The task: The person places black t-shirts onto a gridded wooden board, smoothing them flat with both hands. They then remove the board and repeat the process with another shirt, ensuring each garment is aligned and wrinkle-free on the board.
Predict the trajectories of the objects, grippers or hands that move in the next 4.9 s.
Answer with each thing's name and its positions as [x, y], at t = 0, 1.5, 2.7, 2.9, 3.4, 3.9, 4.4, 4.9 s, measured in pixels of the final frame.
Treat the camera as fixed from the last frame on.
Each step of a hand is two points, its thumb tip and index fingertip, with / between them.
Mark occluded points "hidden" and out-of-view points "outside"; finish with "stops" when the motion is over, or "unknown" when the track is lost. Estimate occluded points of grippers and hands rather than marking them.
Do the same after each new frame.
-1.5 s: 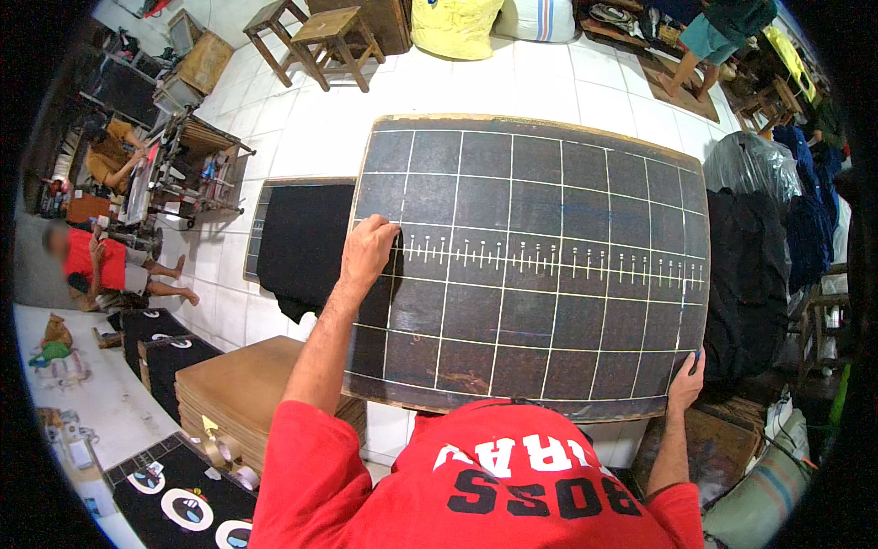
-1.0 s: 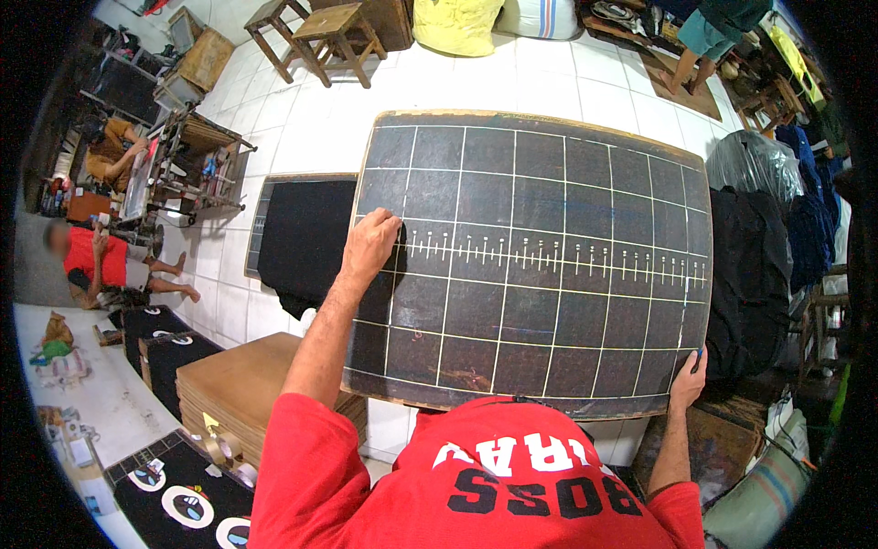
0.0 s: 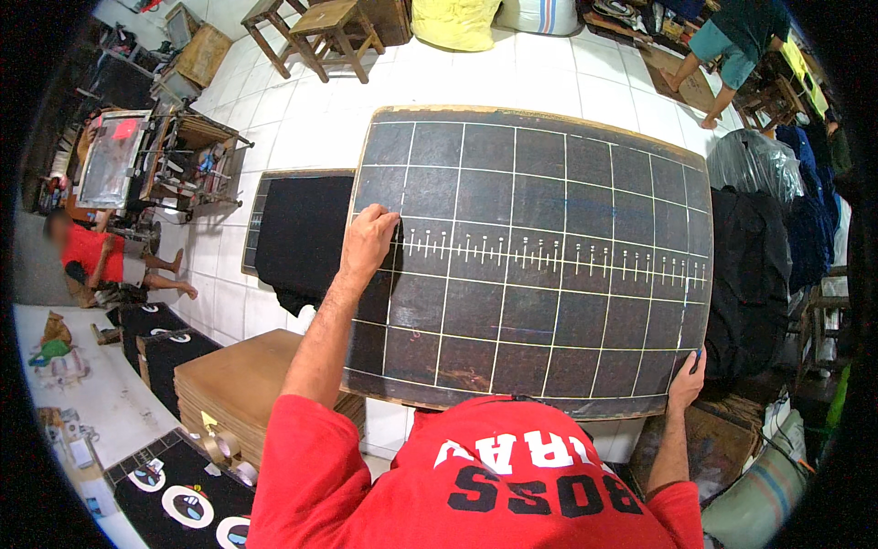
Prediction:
left hand: [395, 221]/[395, 215] [394, 213]/[395, 211] [370, 191]/[367, 186] [313, 219]/[314, 212] [312, 335]/[311, 334] [369, 240]/[349, 223] [524, 339]/[507, 301] [587, 356]/[581, 318]
right hand: [695, 352]/[704, 345] [694, 351]/[704, 344] [693, 351]/[703, 342] [693, 352]/[702, 343] [693, 350]/[703, 343] [691, 348]/[697, 340] [668, 354]/[697, 333] [657, 357]/[666, 335]

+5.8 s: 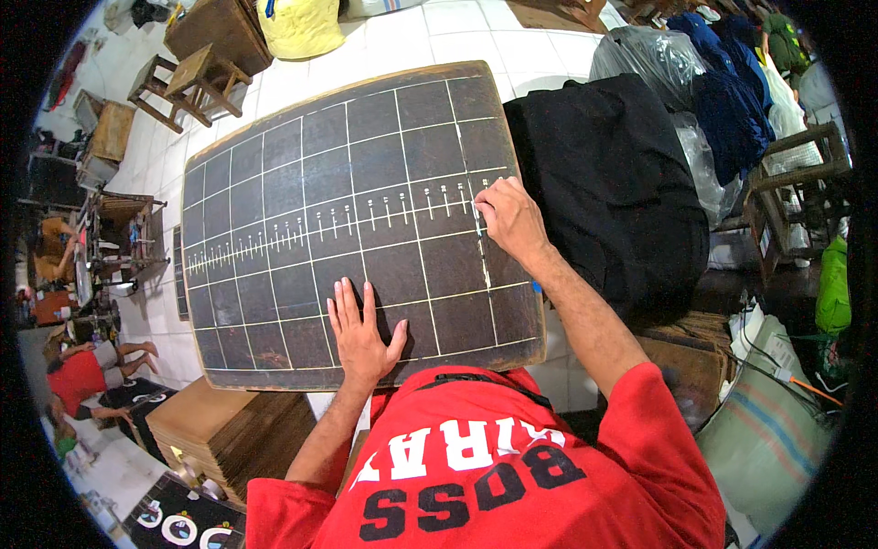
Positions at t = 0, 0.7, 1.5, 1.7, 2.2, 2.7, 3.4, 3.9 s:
right hand: [481, 203]/[484, 202] [485, 212]/[485, 208] [485, 205]/[484, 201] [487, 210]/[485, 207] [488, 226]/[488, 224] [490, 225]/[490, 222] [498, 251]/[500, 247] [488, 241]/[489, 230]

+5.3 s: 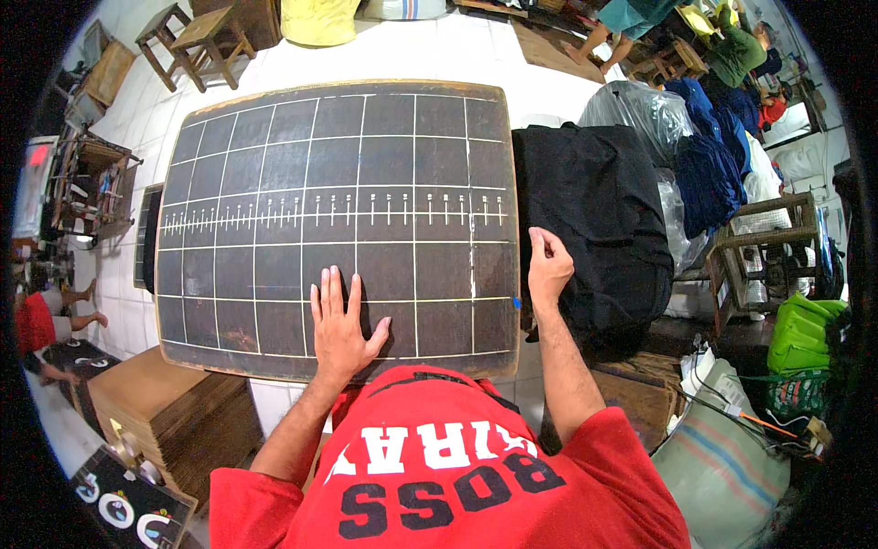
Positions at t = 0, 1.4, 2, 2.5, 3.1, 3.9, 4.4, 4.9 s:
right hand: [531, 234]/[532, 234] [481, 293]/[483, 287] [481, 292]/[480, 285] [482, 302]/[480, 294] [481, 297]/[480, 289] [495, 296]/[508, 296] [547, 310]/[548, 305] [542, 306]/[539, 286]

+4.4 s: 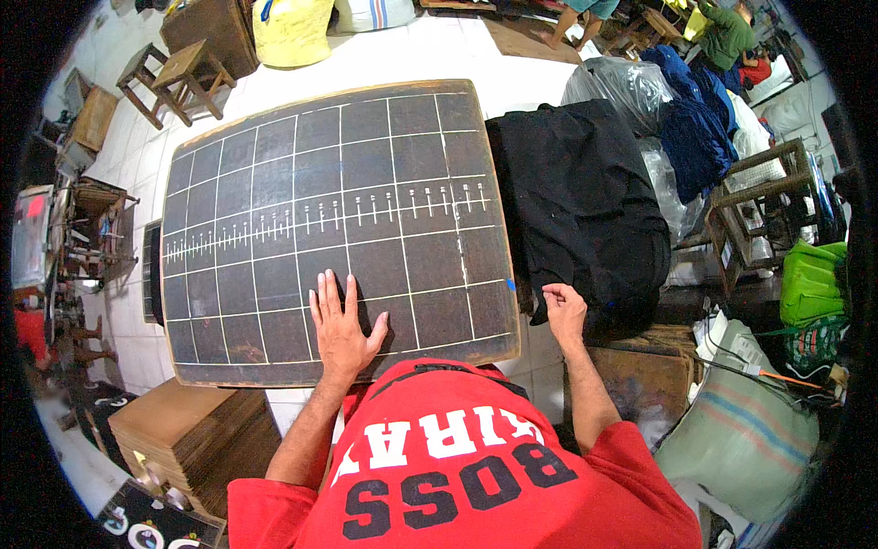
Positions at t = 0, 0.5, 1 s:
right hand: [547, 291]/[548, 286] [541, 287]/[536, 267] [490, 214]/[499, 191]

